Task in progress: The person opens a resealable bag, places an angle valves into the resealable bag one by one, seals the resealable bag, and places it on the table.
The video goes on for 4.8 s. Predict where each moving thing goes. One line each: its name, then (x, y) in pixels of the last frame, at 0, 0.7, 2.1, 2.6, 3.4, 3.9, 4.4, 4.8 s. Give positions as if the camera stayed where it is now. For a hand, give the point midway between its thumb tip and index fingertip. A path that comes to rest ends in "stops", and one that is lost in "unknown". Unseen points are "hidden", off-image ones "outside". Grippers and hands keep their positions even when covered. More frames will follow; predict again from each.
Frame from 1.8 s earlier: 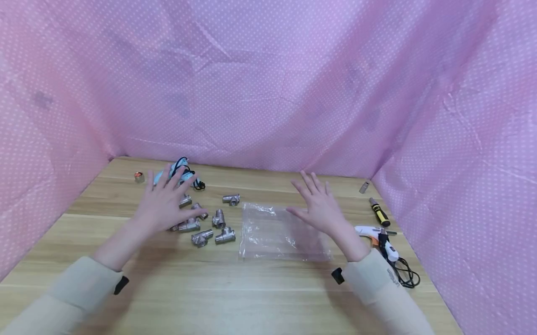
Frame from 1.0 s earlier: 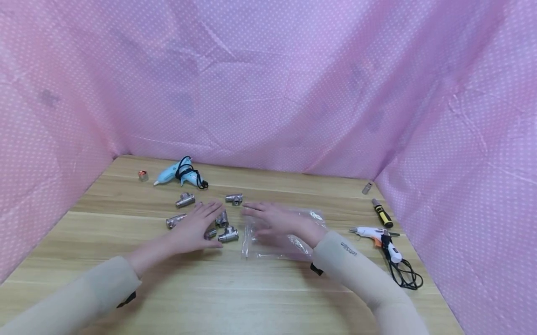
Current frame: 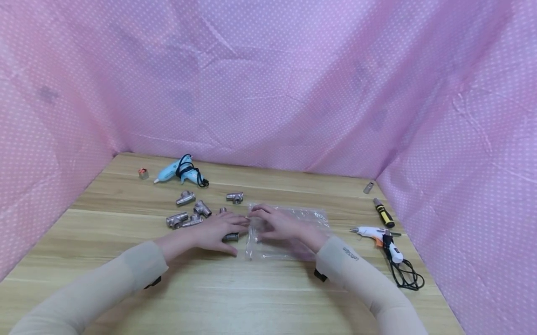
left hand: (241, 244) (241, 255) (256, 219) (258, 225) (253, 223) (257, 225) (251, 221) (229, 230)
right hand: (250, 229) (248, 229) (277, 219) (275, 220) (269, 221) (269, 216) (265, 211) (264, 212)

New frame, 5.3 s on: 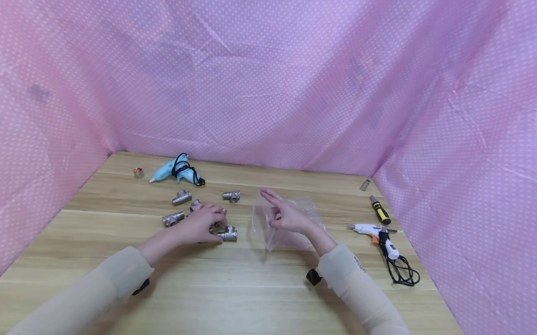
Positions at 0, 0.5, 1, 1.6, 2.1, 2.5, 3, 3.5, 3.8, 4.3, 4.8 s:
metal angle valve: (227, 234) (225, 231) (242, 211) (249, 217) (280, 232) stops
metal angle valve: hidden hidden (202, 235) (202, 235) (202, 235) (202, 235) (202, 235) (204, 233) (209, 230) (221, 215) (253, 218)
left hand: (220, 237) (220, 235) (236, 215) (244, 220) (248, 219) (227, 218) (200, 236) (202, 238) (205, 236) (216, 218) (245, 220)

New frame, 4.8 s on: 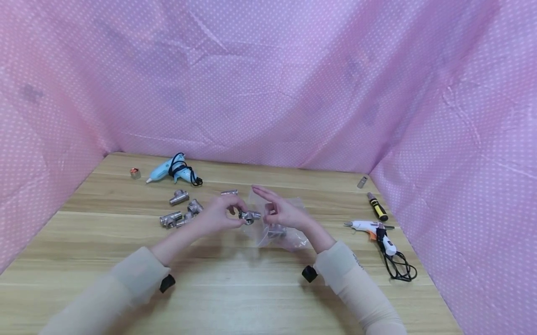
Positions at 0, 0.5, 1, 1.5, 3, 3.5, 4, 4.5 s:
metal angle valve: (250, 217) (262, 235) (262, 235) (262, 235) (262, 235) hidden hidden hidden
metal angle valve: (217, 219) (217, 219) (217, 219) (218, 219) (248, 219) (262, 230) stops
left hand: (243, 219) (251, 220) (229, 208) (218, 216) (248, 220) (250, 217) (235, 212) (193, 215)

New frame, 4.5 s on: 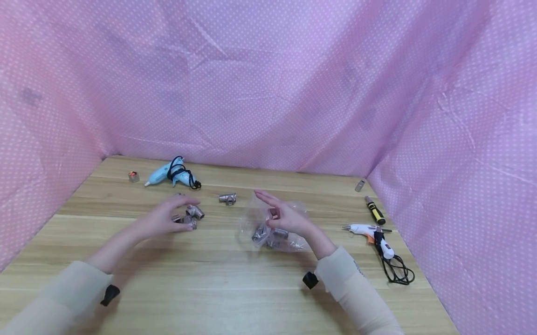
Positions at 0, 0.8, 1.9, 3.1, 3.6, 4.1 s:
metal angle valve: (170, 221) (170, 221) (191, 205) (253, 219) (250, 228) (250, 228)
left hand: (191, 217) (165, 224) (186, 207) (249, 221) (246, 216) (215, 205)

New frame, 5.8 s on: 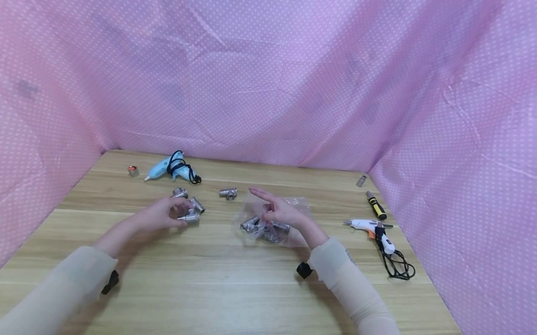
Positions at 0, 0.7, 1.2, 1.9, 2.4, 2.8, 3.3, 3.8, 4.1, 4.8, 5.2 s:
metal angle valve: (189, 217) (221, 210) (241, 214) (252, 216) stops
metal angle valve: (196, 205) (196, 205) (196, 205) (196, 205) (196, 205) (196, 205) (196, 205) (195, 206) (195, 207) (205, 206) (219, 206)
left hand: (186, 218) (217, 212) (237, 217) (243, 219) (226, 209) (201, 202) (190, 204) (190, 206) (189, 207) (199, 206) (214, 204)

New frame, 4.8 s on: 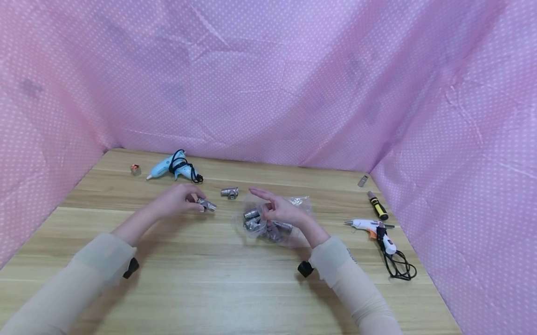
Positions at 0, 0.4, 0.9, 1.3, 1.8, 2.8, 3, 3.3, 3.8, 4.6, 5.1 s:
metal angle valve: (206, 205) (221, 205) (247, 212) (259, 219) hidden hidden hidden hidden hidden hidden hidden
metal angle valve: (179, 195) (179, 195) (179, 195) (179, 195) (179, 195) (179, 195) (179, 195) (180, 195) (181, 194) (191, 191) (215, 199)
left hand: (201, 205) (216, 204) (240, 212) (251, 222) (241, 214) (179, 193) (175, 194) (174, 195) (174, 194) (184, 192) (209, 202)

